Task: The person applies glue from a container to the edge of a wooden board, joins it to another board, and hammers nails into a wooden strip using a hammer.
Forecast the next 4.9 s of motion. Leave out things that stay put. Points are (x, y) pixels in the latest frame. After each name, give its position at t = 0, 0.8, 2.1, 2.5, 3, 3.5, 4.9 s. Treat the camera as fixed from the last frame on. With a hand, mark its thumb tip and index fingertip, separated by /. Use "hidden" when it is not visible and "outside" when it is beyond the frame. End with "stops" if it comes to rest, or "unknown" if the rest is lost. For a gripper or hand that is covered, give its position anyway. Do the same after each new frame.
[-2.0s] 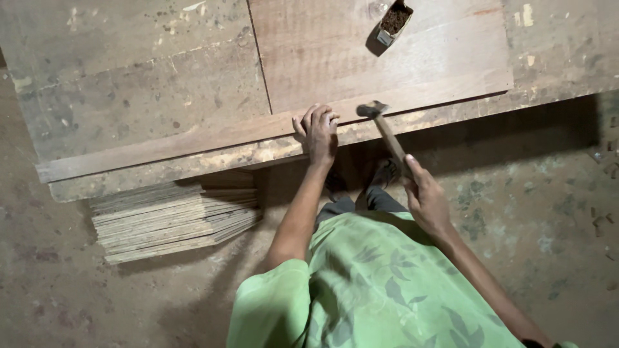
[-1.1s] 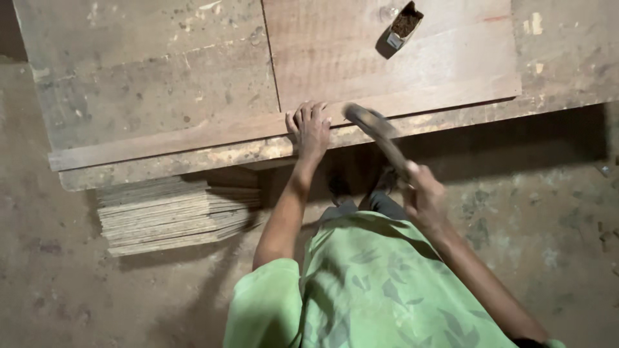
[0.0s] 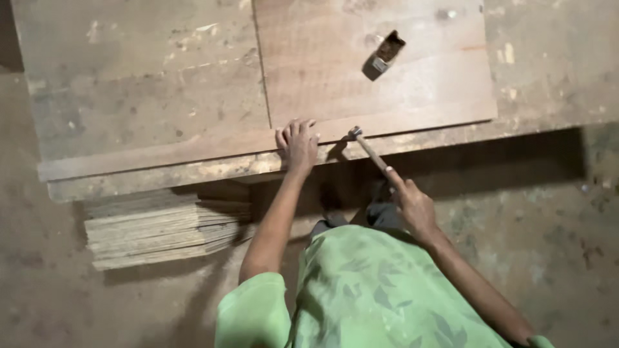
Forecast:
hammer with wooden handle: (377, 159) (490, 129) (514, 156) (506, 135) (495, 117) (517, 133) (467, 138)
left hand: (320, 139)/(313, 123) (349, 46)/(349, 46) (437, 101)/(435, 100) (433, 103)/(431, 101) (426, 105)/(426, 96) (413, 100)/(412, 79) (418, 96)/(418, 80)
right hand: (395, 199)/(391, 173) (486, 156)/(504, 135) (504, 179)/(521, 162) (507, 164)/(522, 140) (501, 160)/(515, 129) (504, 164)/(518, 138) (473, 172)/(479, 139)

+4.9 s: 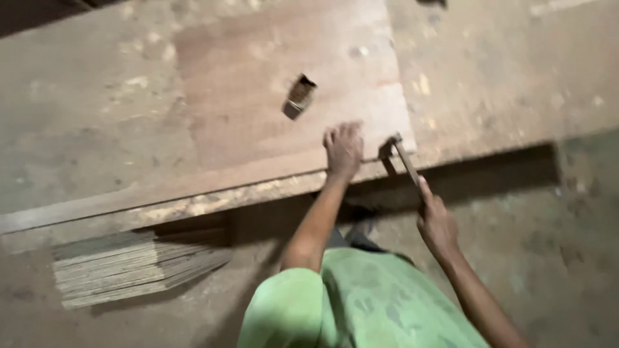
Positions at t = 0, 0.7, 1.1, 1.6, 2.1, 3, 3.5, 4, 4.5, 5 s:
hammer with wooden handle: (412, 171) (412, 174) (411, 178) (410, 174) (414, 175) (414, 181) (367, 164) (361, 164) (361, 165) (367, 171)
left hand: (361, 131)/(359, 115) (299, 89)/(300, 90) (305, 92)/(307, 88) (293, 94)/(289, 89) (288, 118)/(289, 115) (335, 140)/(334, 138) (336, 139)/(334, 138) (316, 135)/(309, 118) (316, 137)/(308, 121) (317, 139)/(311, 124)
right hand: (421, 204)/(422, 172) (411, 212)/(424, 183) (404, 210)/(421, 184) (404, 205)/(421, 178) (407, 203)/(426, 177) (407, 211)/(425, 186) (382, 201)/(380, 173) (378, 197)/(377, 168) (378, 201)/(376, 176) (383, 198)/(381, 173)

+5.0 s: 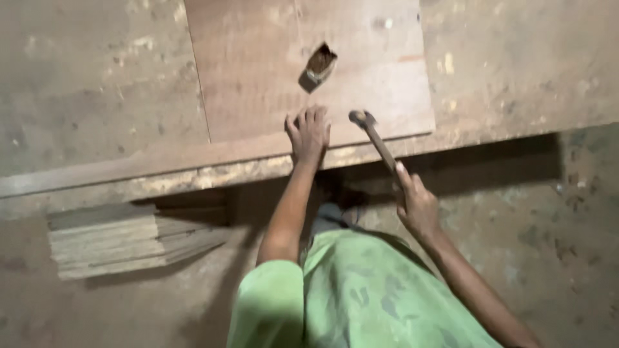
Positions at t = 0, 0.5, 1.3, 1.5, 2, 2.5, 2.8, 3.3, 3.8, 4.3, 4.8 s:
hammer with wooden handle: (384, 153) (392, 154) (394, 159) (392, 161) (395, 165) (392, 159) (392, 163) (405, 171) (386, 169) (341, 157) (342, 152)
left hand: (330, 120)/(324, 103) (316, 76)/(316, 63) (333, 62)/(325, 56) (327, 55)/(327, 51) (327, 51)/(322, 40) (281, 92)/(279, 78) (261, 104)/(254, 88) (275, 116)/(276, 106) (310, 130)/(311, 127) (309, 130)/(308, 125) (291, 122)/(286, 107)
right hand: (398, 182)/(399, 155) (406, 192)/(406, 165) (402, 197)/(407, 169) (400, 199)/(407, 170) (399, 196)/(409, 171) (394, 190)/(405, 165) (395, 195)/(406, 169) (398, 202)/(413, 180) (382, 200)/(395, 176) (353, 191)/(354, 164) (352, 186)/(355, 159)

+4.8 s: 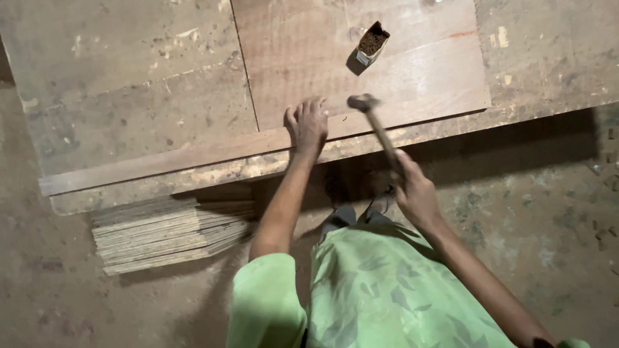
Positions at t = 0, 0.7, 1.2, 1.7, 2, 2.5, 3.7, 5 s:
hammer with wooden handle: (385, 143) (400, 148) (380, 142) (422, 142) (427, 140) (421, 138) (364, 187) (330, 173)
left hand: (329, 115)/(324, 99) (329, 116)/(325, 101) (330, 114)/(326, 101) (352, 78)/(354, 67) (347, 55)/(347, 55) (347, 57)/(346, 52) (317, 136)/(316, 132) (304, 138)/(299, 125)
right hand: (394, 177)/(398, 150) (400, 178)/(401, 154) (399, 180)/(397, 161) (421, 186)/(421, 158) (415, 184)/(421, 158) (412, 182)/(417, 158) (390, 207)/(405, 182) (363, 188)/(363, 167)

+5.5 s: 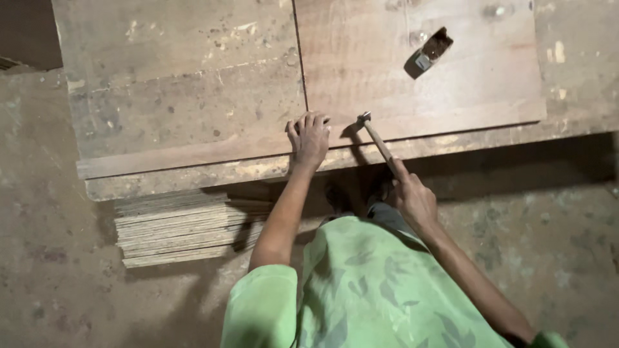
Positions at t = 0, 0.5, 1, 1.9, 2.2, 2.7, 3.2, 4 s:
hammer with wooden handle: (383, 150) (381, 148) (397, 162) (330, 119) (285, 114) (199, 56) stops
small cardboard box of nails: (432, 49) (432, 49) (432, 49) (228, 121) (214, 121) (161, 96) stops
reddish plywood board: (419, 50) (419, 50) (419, 50) (419, 50) (419, 50) (419, 50) (414, 14) outside
long thin wooden strip: (314, 138) (314, 138) (314, 138) (314, 138) (314, 138) (300, 162) (302, 161) (487, 342)
left hand: (329, 130)/(325, 116) (329, 127)/(325, 117) (338, 126)/(334, 110) (252, 112)/(230, 103) (234, 118)/(212, 106) (304, 171)/(294, 139) (292, 177)/(275, 157) (382, 288)/(368, 263)
right hand: (396, 180)/(396, 154) (398, 182)/(401, 157) (410, 203)/(411, 173) (371, 158)/(373, 121) (338, 144)/(335, 113) (356, 136)/(356, 112) (416, 148)/(415, 138) (541, 276)/(548, 281)

